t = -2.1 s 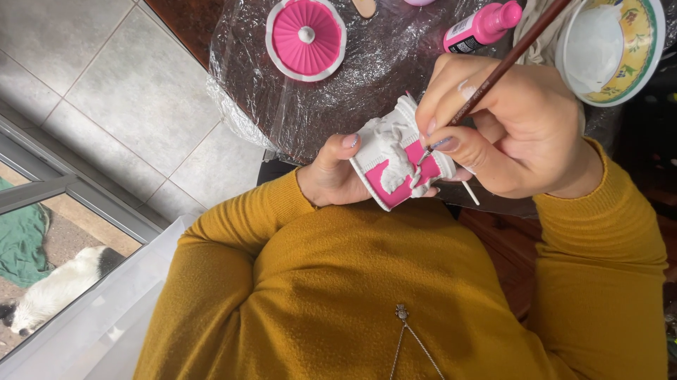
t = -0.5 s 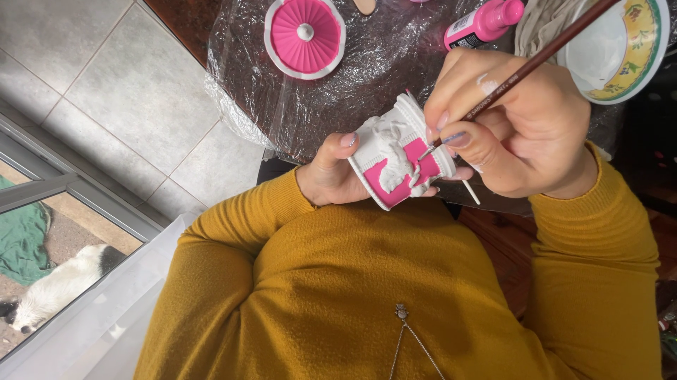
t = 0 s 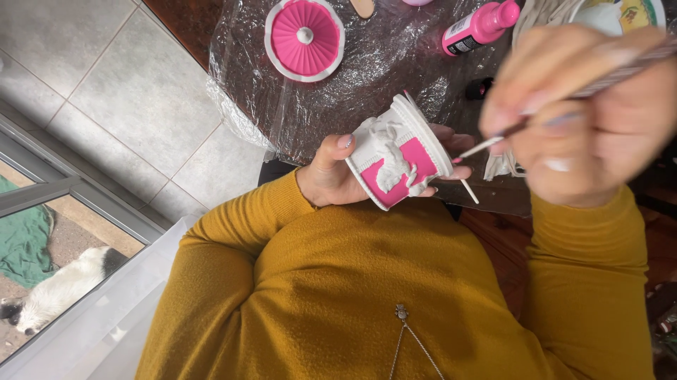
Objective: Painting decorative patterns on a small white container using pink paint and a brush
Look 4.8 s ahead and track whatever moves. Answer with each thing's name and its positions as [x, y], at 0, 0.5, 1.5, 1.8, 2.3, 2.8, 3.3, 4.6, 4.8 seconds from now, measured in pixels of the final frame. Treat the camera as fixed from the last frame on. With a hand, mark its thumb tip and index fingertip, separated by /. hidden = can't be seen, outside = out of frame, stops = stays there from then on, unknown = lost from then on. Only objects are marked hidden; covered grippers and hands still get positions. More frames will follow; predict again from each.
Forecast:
white and pink embossed container: [397, 153] [405, 163] [404, 160] [404, 161] [408, 161] [418, 182] [619, 194] [466, 198] [471, 195]
thin brown-handled paintbrush: [577, 95] [607, 132] [645, 177] [641, 178] [586, 164] [503, 129] outside [648, 267] [606, 264]
thin white-handled paintbrush: [465, 185] [452, 141] [459, 148] [458, 150] [461, 155] [469, 187] [469, 124] [444, 132] [448, 134]
left hand: [350, 143]/[450, 130] [363, 167]/[454, 128] [357, 153]/[460, 132] [356, 155]/[461, 132] [366, 154]/[465, 131] [373, 156]/[442, 146] [433, 278]/[483, 130] [458, 225]/[471, 139] [457, 223]/[473, 140]

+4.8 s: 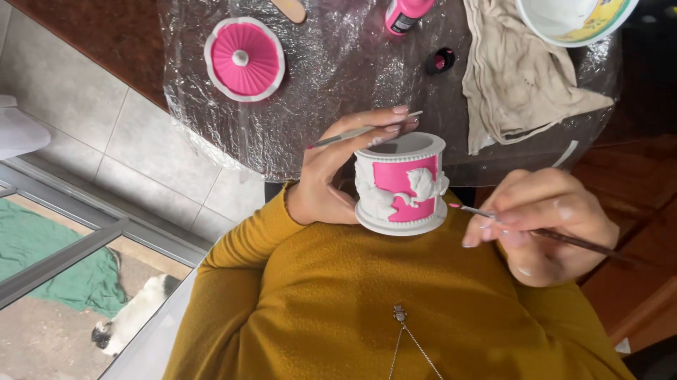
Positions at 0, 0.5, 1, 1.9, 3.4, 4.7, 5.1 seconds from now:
thin brown-handled paintbrush: [550, 234] [557, 250] [544, 263] stops
right hand: [507, 227]/[504, 219] [477, 231]/[497, 229] [462, 228]/[478, 233] [458, 225]/[469, 228] [461, 228]/[475, 229] [460, 232]/[474, 231] [459, 235]/[474, 234]

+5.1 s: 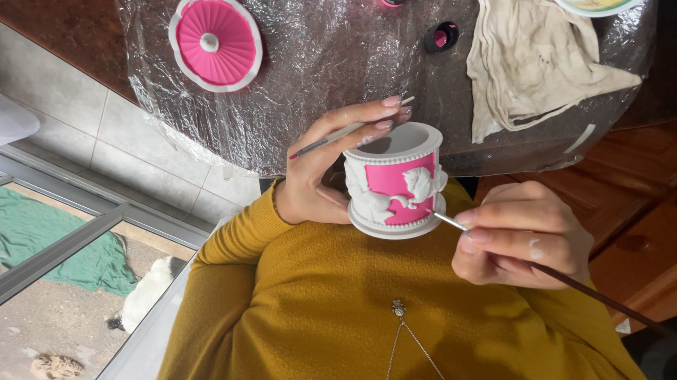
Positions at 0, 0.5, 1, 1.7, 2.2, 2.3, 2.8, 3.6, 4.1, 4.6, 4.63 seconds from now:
white and pink embossed container: [395, 182] [394, 182] [395, 182] [396, 173] [396, 173] [396, 172] [394, 182] [383, 179] stops
thin brown-handled paintbrush: [552, 273] [555, 274] [558, 268] [560, 202] [567, 220] [570, 214] [641, 211] outside [669, 155] [614, 50] [615, 45]
thin white-handled paintbrush: [351, 128] [352, 128] [351, 127] [343, 140] [343, 139] [343, 137] [340, 137] [327, 128] stops
left hand: [389, 210]/[384, 126] [386, 215]/[385, 126] [386, 213]/[385, 125] [376, 210]/[371, 128] [383, 207]/[373, 127] [383, 207]/[372, 127] [393, 212]/[374, 130] [388, 202]/[361, 123] stops
right hand: [460, 236]/[476, 236] [462, 236]/[478, 236] [471, 229]/[482, 228] [486, 200]/[480, 192] [491, 206]/[489, 194] [489, 202]/[487, 193] [634, 208]/[593, 200] outside [664, 349]/outside [620, 43]/[614, 32] [618, 40]/[612, 28]

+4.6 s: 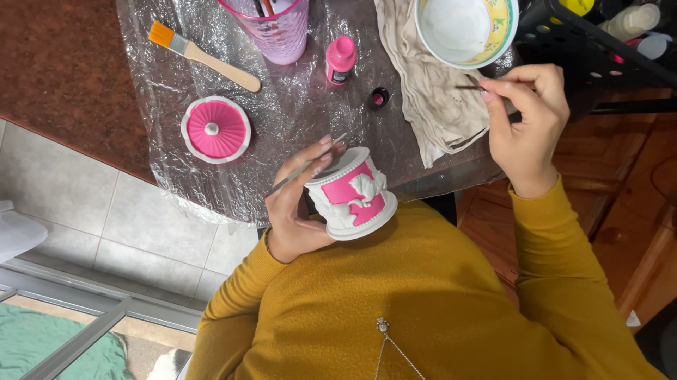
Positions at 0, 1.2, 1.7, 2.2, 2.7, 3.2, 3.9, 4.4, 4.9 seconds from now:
white and pink embossed container: [351, 194] [360, 209] [356, 211] [349, 196] [352, 184] [356, 185] [349, 182] stops
thin brown-handled paintbrush: [489, 89] hidden hidden [468, 98] stops
thin white-handled paintbrush: [306, 166] [323, 178] [359, 148] [396, 117] [435, 85] [429, 84] [509, 172] [456, 242] [450, 244]
left hand: [358, 216]/[326, 159] [360, 233]/[344, 171] [358, 231]/[338, 178] [352, 226]/[323, 179] [357, 215]/[325, 164] [359, 215]/[330, 166] [355, 211]/[323, 165] [360, 200]/[323, 165] [360, 201]/[324, 168]
right hand: [491, 86]/[484, 79] [370, 129]/[356, 130] [399, 122]/[393, 114] [658, 113]/[656, 92] [411, 89]/[407, 91] [404, 86]/[400, 89] [479, 162]/[481, 162] [420, 220]/[422, 211] [417, 225]/[415, 213]

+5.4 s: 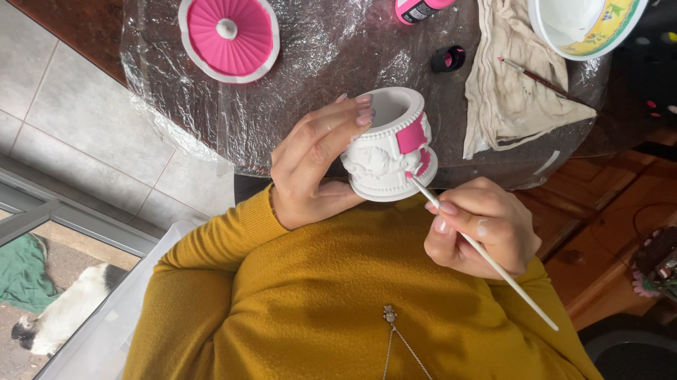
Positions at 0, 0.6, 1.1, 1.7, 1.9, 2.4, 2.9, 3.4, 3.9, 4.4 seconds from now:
thin white-handled paintbrush: [482, 251] [551, 213] [537, 194] [532, 180] [534, 189] [533, 198] [533, 199] [532, 196] [531, 203] [532, 204]
left hand: [390, 177]/[363, 121] [387, 171]/[363, 124] [386, 170]/[365, 124] [381, 167]/[368, 121] stops
right hand: [444, 217]/[450, 205] [481, 200]/[474, 196] [453, 185]/[452, 179] [442, 177]/[437, 171] [448, 181]/[441, 177] [442, 184]/[438, 175] [450, 185]/[443, 175] [439, 184]/[438, 177] [439, 186]/[438, 179] [441, 190]/[438, 179]

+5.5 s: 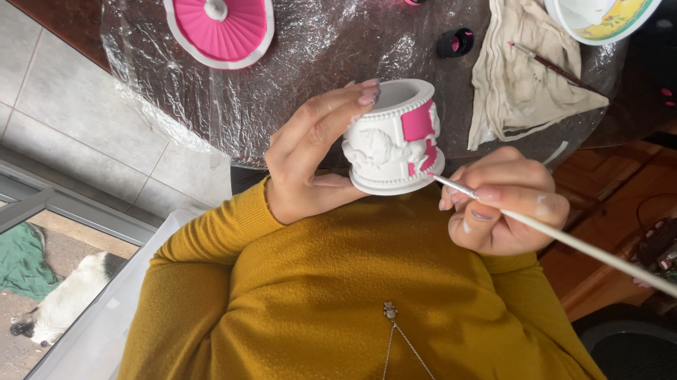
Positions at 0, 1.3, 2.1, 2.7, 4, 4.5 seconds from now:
white and pink embossed container: [392, 138] [393, 140] [388, 146] [407, 157] [357, 112] [361, 114]
thin white-handled paintbrush: [555, 233] [499, 254] [531, 173] [494, 193] [537, 44] [574, 56]
left hand: [394, 177]/[364, 101] [390, 181]/[362, 105] [386, 187]/[341, 114] [398, 217]/[329, 170] [389, 167]/[326, 70] [391, 175]/[327, 71]
right hand: [476, 206]/[486, 192] [444, 208]/[455, 203] [483, 187]/[520, 134] [400, 237]/[485, 124] [490, 25]/[491, 38] [514, 34]/[512, 48]

